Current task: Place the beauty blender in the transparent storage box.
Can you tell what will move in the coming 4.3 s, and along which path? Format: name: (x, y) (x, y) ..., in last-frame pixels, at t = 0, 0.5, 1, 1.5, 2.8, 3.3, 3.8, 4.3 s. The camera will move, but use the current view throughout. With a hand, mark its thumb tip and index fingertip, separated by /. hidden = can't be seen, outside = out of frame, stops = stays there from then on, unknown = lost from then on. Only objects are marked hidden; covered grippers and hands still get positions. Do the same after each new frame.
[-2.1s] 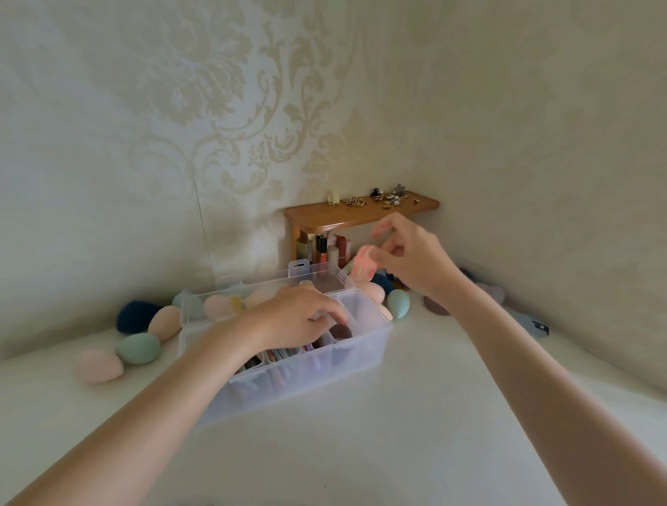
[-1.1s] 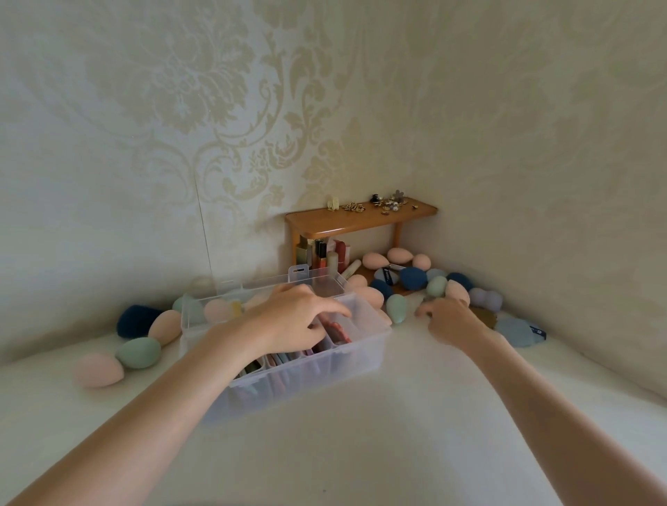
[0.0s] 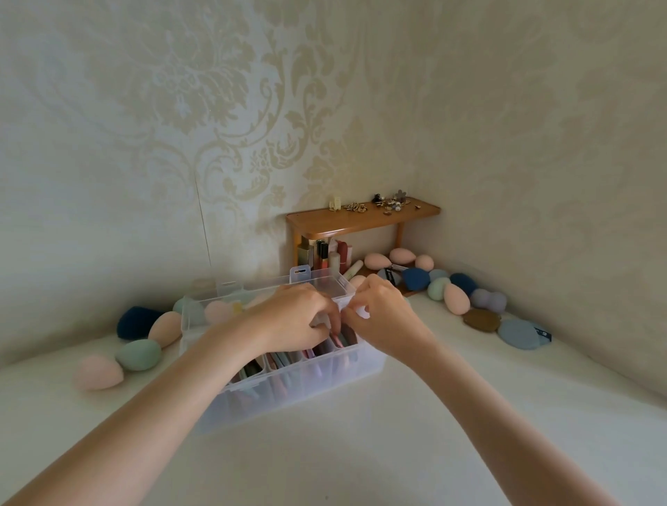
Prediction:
gray puff with black ribbon: (389, 275) (386, 276) (387, 277) (390, 272) (348, 320) (341, 328) (340, 336) (346, 341)
left hand: (326, 321)/(343, 332) (336, 310)/(353, 310) (340, 309)/(347, 315) (340, 308)/(338, 316) (336, 331)/(339, 337) (338, 327)/(338, 338) (337, 325)/(342, 329) (357, 317)/(369, 317)
right hand: (342, 302)/(344, 311) (394, 277)/(378, 273) (397, 271)/(384, 264) (391, 276)/(385, 270) (331, 336)/(337, 313) (338, 334)/(337, 323) (339, 342)/(330, 327) (477, 317)/(473, 304)

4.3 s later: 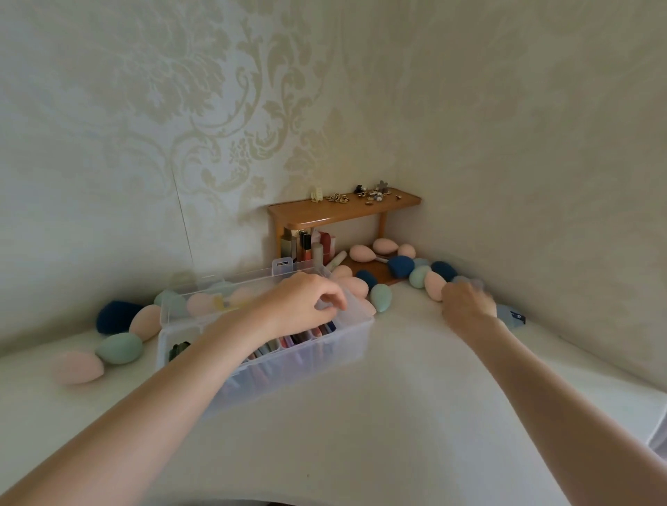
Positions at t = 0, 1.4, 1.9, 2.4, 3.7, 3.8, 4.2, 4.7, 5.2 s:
blue-gray flat powder puff: (504, 316) (512, 319) (461, 296) (391, 299) hidden hidden hidden hidden hidden
blue-gray puff with navy ribbon: (518, 317) (518, 317) (518, 317) (518, 317) (518, 317) (518, 317) (518, 317) (506, 308) (362, 280)
peach beauty blender: (435, 285) (435, 285) (435, 285) (435, 285) (401, 304) (401, 298) (399, 283) stops
left hand: (338, 305)/(350, 304) (345, 308)/(350, 320) (352, 311)/(352, 320) (347, 312)/(351, 315) (353, 307)/(359, 312) (353, 307)/(359, 311) (356, 304)/(359, 312) (353, 307)/(357, 314) (329, 297)/(346, 315)
right hand: (455, 302)/(451, 290) (483, 322)/(483, 304) (445, 315)/(443, 308) (389, 295)/(377, 285) (403, 309)/(399, 289) (412, 302)/(403, 272) (462, 309)/(460, 293) (473, 307)/(476, 303) (367, 265)/(370, 260)

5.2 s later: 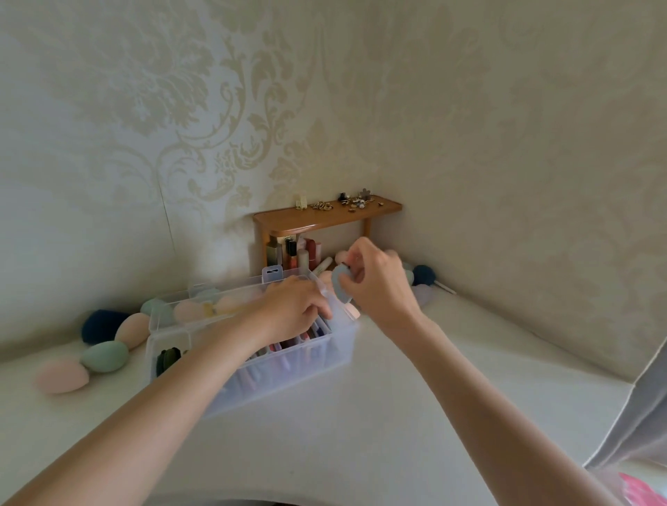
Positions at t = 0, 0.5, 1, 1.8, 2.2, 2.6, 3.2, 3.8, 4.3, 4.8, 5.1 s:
clear organizer box with yellow handle: (255, 353) (255, 353) (255, 353) (255, 353) (255, 353) (255, 353) (218, 359) (208, 363) (215, 354) (212, 354) (223, 353)
blue-gray puff with navy ribbon: (342, 283) (334, 320) (334, 320) (334, 320) hidden hidden hidden hidden hidden hidden hidden
pale gray-green flat puff: (404, 266) (404, 266) (402, 264) (349, 252) (331, 295) (324, 308) (301, 313) (277, 319) stops
left hand: (313, 301)/(330, 318) (322, 297)/(327, 310) (330, 284)/(338, 294) (316, 294)/(339, 294) (313, 306)/(332, 303) (312, 307)/(324, 306) (294, 300)/(296, 306) (276, 300)/(284, 295) (197, 315)/(210, 318) (166, 328)/(186, 329) (123, 336)/(124, 324)
right hand: (348, 269)/(350, 264) (326, 298)/(323, 306) (406, 263)/(402, 256) (353, 244)/(354, 234) (323, 292)/(327, 277) (323, 297)/(319, 289) (302, 311)/(307, 311) (285, 300)/(294, 303) (296, 298)/(298, 290) (284, 294)/(273, 298) (278, 291)/(274, 294)

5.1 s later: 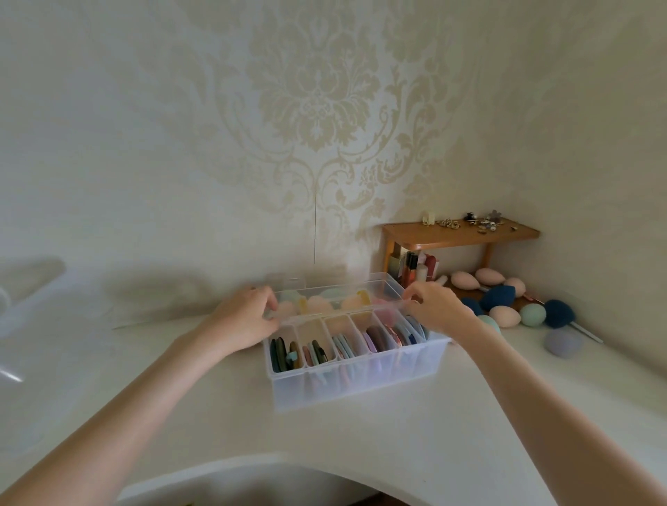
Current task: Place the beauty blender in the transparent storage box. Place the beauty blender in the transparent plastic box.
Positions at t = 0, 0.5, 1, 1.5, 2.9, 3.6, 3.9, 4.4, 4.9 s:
clear organizer box with yellow handle: (354, 349) (316, 355) (318, 358) (319, 355) (186, 369) (191, 364) stops
clear container with hinged lid: (26, 349) (26, 349) (26, 349) (26, 349) (14, 268) (420, 332) (419, 361) (423, 370) (386, 362)
peach beauty blender: (460, 313) (460, 313) (460, 313) (460, 313) (460, 313) (476, 303) (484, 299) (499, 290) (417, 314)
left hand: (279, 316)/(278, 306) (237, 281)/(214, 231) (273, 351)/(272, 349) (285, 379)/(266, 355) (108, 257)/(94, 268) (427, 352)/(399, 351) (403, 382)/(378, 374) (409, 323)/(406, 301) (405, 366)/(398, 289)
right hand: (404, 302)/(397, 304) (378, 267)/(397, 240) (357, 355)/(353, 333) (358, 367)/(356, 333) (258, 417)/(248, 370) (506, 293)/(483, 286) (475, 331)/(468, 312) (503, 279)/(494, 273) (412, 307)/(403, 300)

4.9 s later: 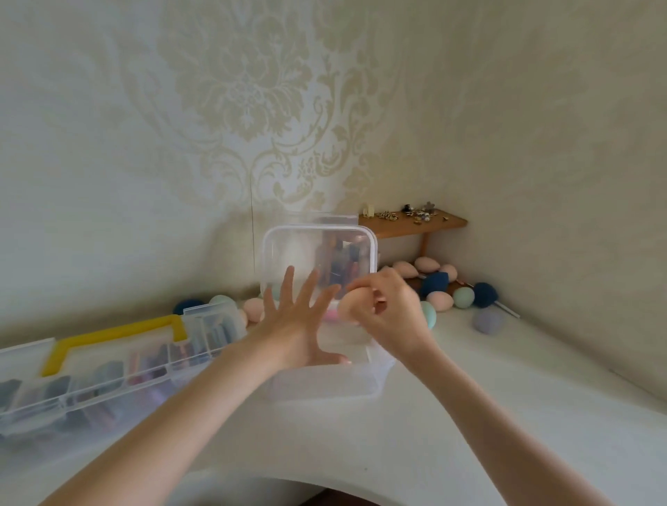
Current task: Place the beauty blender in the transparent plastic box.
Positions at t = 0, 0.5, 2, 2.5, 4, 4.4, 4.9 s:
clear container with hinged lid: (328, 355) (342, 359) (373, 358) stops
peach beauty blender: (356, 305) (348, 321) (321, 349) (330, 351) (317, 354) stops
peach beauty blender: (402, 329) (402, 329) (348, 343) (351, 338) stops
peach beauty blender: (386, 289) (386, 289) (386, 289) hidden hidden (385, 286) (409, 269)
mint green beauty blender: (427, 314) (427, 314) (427, 314) hidden (366, 342) (372, 335) (372, 335)
left hand: (347, 356)/(339, 281) (353, 341)/(343, 285) (319, 322)/(325, 324) (344, 335)/(354, 321) (333, 321)/(372, 312) (346, 322)/(371, 314) (342, 317)/(371, 312)
right hand: (350, 297)/(342, 291) (345, 314)/(345, 299) (347, 341)/(345, 324) (371, 310)/(368, 312) (359, 332)/(372, 335) (380, 297)/(384, 302) (403, 273)/(406, 278)

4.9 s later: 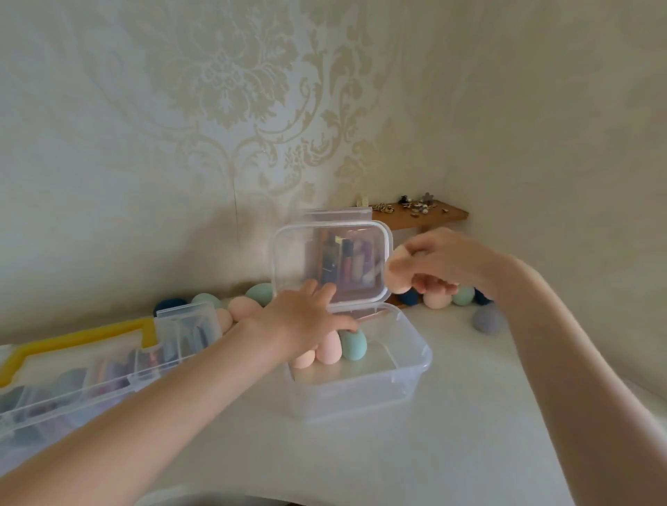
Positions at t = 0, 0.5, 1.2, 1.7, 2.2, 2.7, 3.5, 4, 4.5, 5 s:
peach beauty blender: (437, 298) (437, 298) (437, 298) (437, 298) (437, 298) (437, 298) (429, 264) (352, 357) (344, 359) (343, 353)
peach beauty blender: (398, 270) (388, 341) (385, 327) stops
navy beauty blender: (409, 297) (409, 297) (404, 286) (346, 357) (312, 371) (308, 372) (320, 369) stops
left hand: (330, 319)/(361, 313) (347, 329)/(345, 301) (344, 328)/(373, 308) (319, 338)/(336, 311) (320, 325)/(355, 303) (324, 362)/(354, 319) (330, 361)/(369, 321) (334, 359)/(343, 318) (356, 365)/(362, 328) (353, 362)/(368, 316)
right hand: (395, 271)/(398, 276) (375, 331)/(383, 324) (401, 289)/(392, 282) (344, 362)/(339, 355) (302, 373)/(322, 374) (333, 355)/(322, 363) (422, 250)/(405, 251) (354, 353)/(347, 354) (361, 329)/(351, 340) (472, 308)/(467, 297)

